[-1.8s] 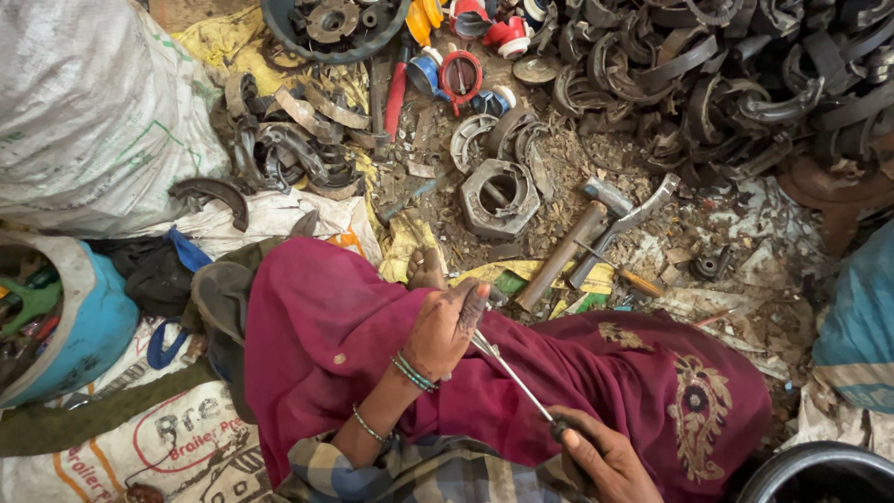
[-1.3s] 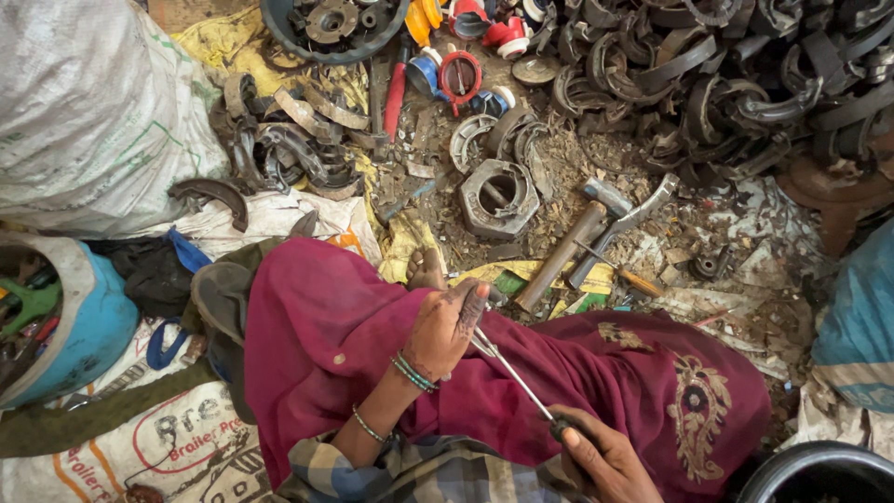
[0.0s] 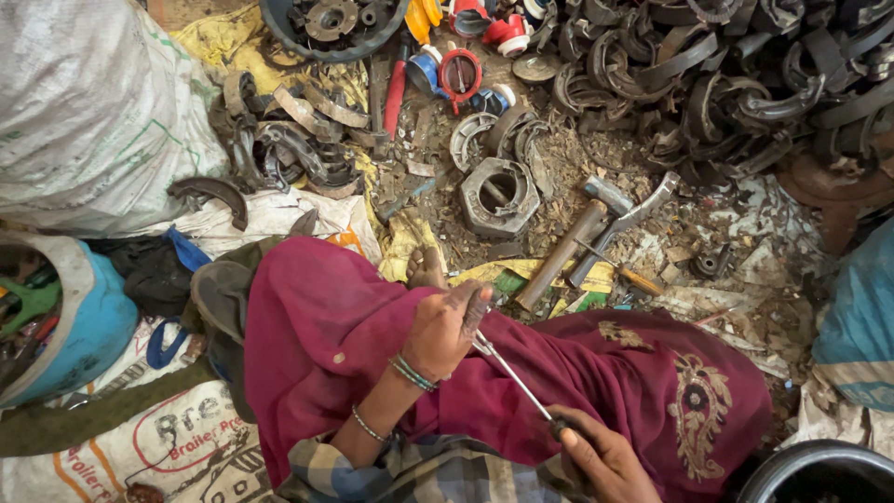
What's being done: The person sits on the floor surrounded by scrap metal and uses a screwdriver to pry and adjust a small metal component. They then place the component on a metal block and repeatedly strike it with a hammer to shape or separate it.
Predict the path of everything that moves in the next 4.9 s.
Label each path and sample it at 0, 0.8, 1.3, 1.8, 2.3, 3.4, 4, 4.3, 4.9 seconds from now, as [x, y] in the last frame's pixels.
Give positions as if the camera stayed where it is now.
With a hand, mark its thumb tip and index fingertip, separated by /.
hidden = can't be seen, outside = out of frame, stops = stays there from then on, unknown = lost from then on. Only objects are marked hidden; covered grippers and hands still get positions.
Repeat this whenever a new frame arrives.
green-handled screwdriver: [539, 404] [532, 409] [531, 406] [532, 399] [540, 395] [701, 208] [714, 223] stops
small silver metal component: [479, 337] [478, 344] [478, 342] [478, 340] [482, 320] [480, 287] [563, 244] [613, 246] [615, 249]
left hand: [488, 291]/[485, 291] [490, 297]/[482, 293] [491, 292]/[483, 291] [487, 291]/[481, 289] [483, 292]/[491, 273] [476, 289]/[474, 280] [557, 256]/[552, 248] [608, 256]/[600, 247] [606, 252]/[601, 244]
right hand: [565, 438]/[547, 418] [548, 442]/[537, 414] [540, 441]/[542, 407] [543, 434]/[548, 400] [570, 428]/[545, 403] [670, 234]/[703, 218] [643, 226]/[648, 214] [641, 226]/[631, 215] [625, 265]/[615, 227]

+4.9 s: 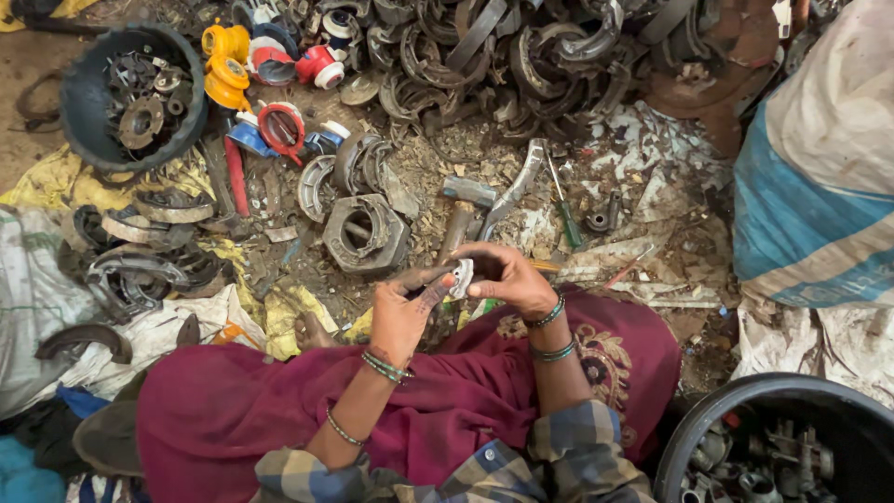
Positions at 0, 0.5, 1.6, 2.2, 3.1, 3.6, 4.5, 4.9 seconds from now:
orange-handled screwdriver: [535, 264] [535, 264] [535, 264] [535, 264] [535, 264] [505, 253] [536, 254] [536, 254]
left hand: [451, 284]/[449, 274] [436, 285]/[426, 255] [445, 299]/[446, 274] [442, 304]/[447, 272] [430, 319]/[427, 283] [356, 330]/[349, 307] [375, 314]/[365, 298] [398, 271]/[381, 245]
right hand: [469, 293]/[455, 254] [482, 283]/[476, 254] [482, 277]/[470, 268] [469, 273]/[463, 274] [511, 234]/[515, 224] [519, 257]/[521, 244] [504, 276]/[511, 255] [476, 283]/[488, 266]

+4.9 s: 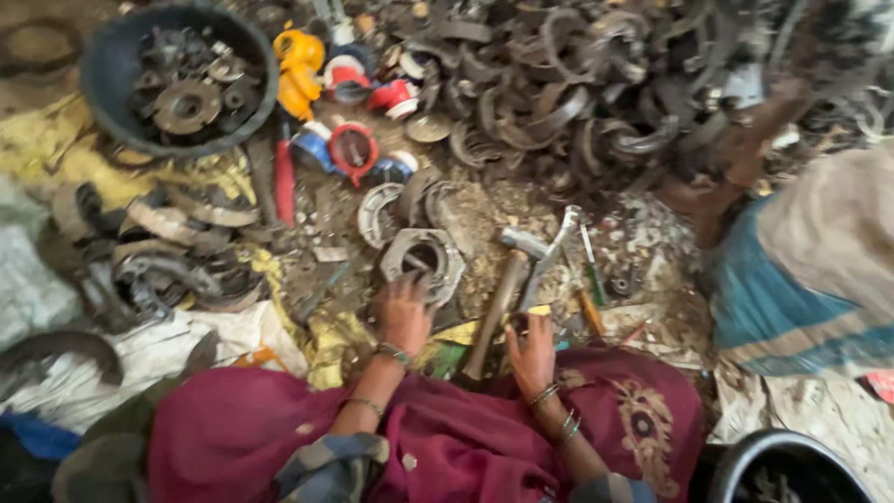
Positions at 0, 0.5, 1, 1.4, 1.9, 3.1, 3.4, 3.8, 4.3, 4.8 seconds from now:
wooden-handled hammer: [500, 298] [500, 298] [502, 281] [517, 287] [563, 284] [566, 297] stops
curved flat metal bar: [546, 260] [546, 260] [546, 260] [546, 260] [546, 260] [536, 266] [538, 268] [539, 273] [545, 284] [560, 253]
curved grey brake shoe: [443, 261] [443, 261] [443, 261] [443, 261] [441, 261] [427, 294] [437, 317] [436, 318] [435, 323] [425, 290]
left hand: [436, 304]/[426, 275] [424, 297]/[424, 272] [430, 295]/[427, 270] [431, 296]/[429, 271] [431, 296]/[429, 270] [402, 288]/[404, 277] [442, 317]/[437, 290] [417, 333]/[422, 324] [416, 323]/[421, 308] [411, 278]/[411, 275]
right hand: [509, 328]/[523, 313] [510, 315]/[539, 297] [464, 331]/[497, 294] [498, 322]/[518, 299] [542, 321]/[549, 310] [494, 322]/[507, 298] [498, 320]/[508, 299] [508, 327]/[537, 296] [529, 321]/[524, 329] [489, 344]/[504, 330]

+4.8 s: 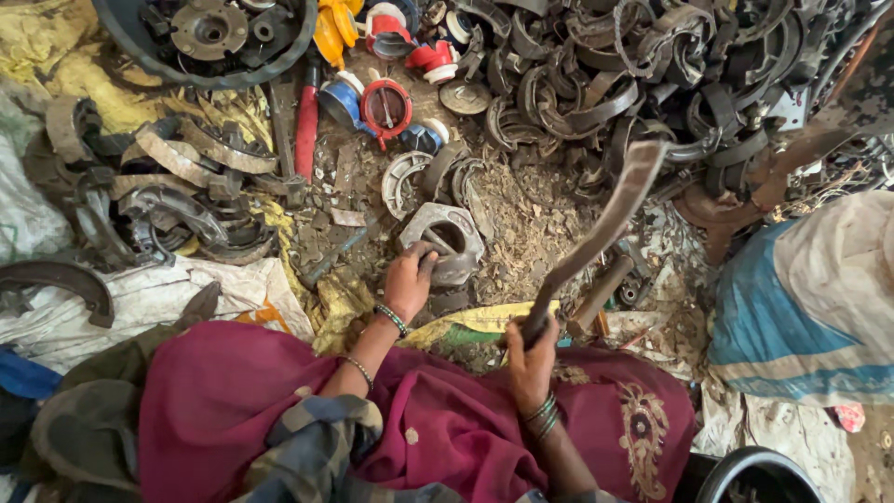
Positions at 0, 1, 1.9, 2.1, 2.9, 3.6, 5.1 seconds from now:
curved flat metal bar: [594, 245] [481, 271] [745, 365] [667, 328] [507, 253] [618, 239] [786, 396]
left hand: [436, 252]/[435, 249] [430, 274]/[435, 244] [437, 276]/[440, 256] [436, 278]/[442, 258] [431, 275]/[439, 251] [427, 273]/[440, 249] [437, 273]/[446, 254]
right hand: [513, 329]/[528, 316] [480, 344]/[485, 339] [587, 348]/[576, 347] [503, 337]/[510, 335] [504, 339]/[513, 337] [551, 328]/[556, 319] [610, 327]/[606, 324]

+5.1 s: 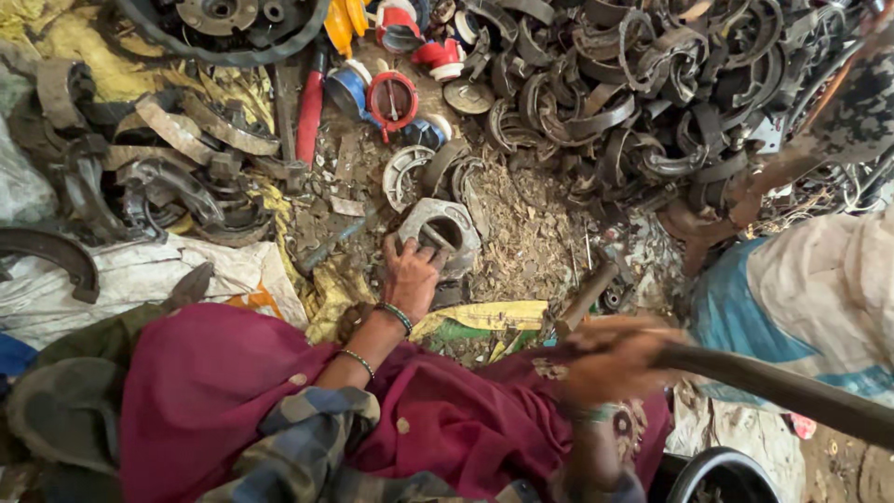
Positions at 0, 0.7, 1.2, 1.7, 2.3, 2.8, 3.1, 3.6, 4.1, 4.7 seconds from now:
curved flat metal bar: [775, 387] [684, 345] [792, 372] [724, 260] [683, 231] [532, 242] [769, 390] [757, 296] [608, 232] [542, 238]
right hand: [605, 326]/[600, 324] [556, 314]/[555, 317] [648, 336]/[638, 337] [592, 307]/[597, 303] [571, 308]/[574, 306] [504, 319]/[515, 326] [600, 323]/[615, 314] [609, 311]/[622, 298] [545, 319]/[555, 318] [513, 325]/[525, 320]

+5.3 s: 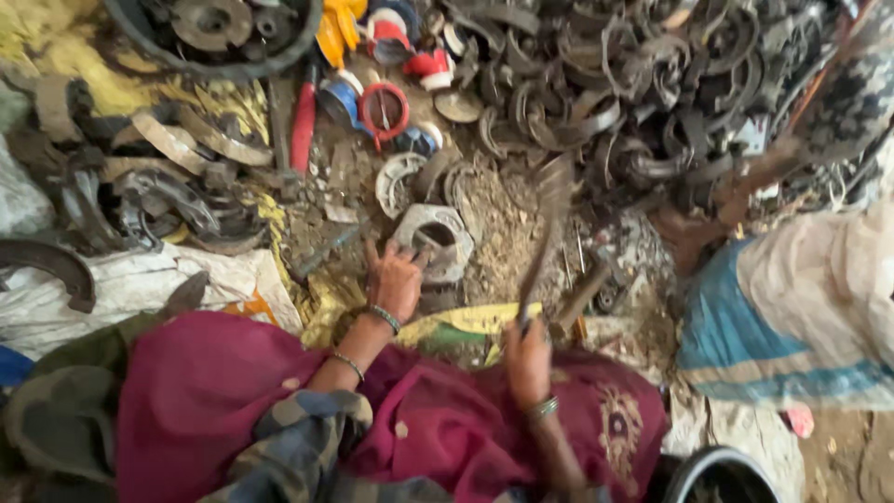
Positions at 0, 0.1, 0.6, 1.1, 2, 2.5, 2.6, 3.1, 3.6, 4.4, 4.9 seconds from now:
curved flat metal bar: [543, 245] [651, 225] [503, 259] [469, 264] [731, 269] [543, 238] [649, 219] [514, 251] [476, 266] [582, 217] [491, 264]
right hand: [511, 324]/[520, 326] [558, 315]/[559, 310] [486, 336]/[503, 325] [480, 327]/[493, 325] [588, 312]/[596, 305] [512, 322]/[522, 321] [557, 306]/[563, 302] [497, 334]/[513, 329] [487, 335]/[498, 330] [538, 312]/[543, 305] [486, 328]/[499, 323]

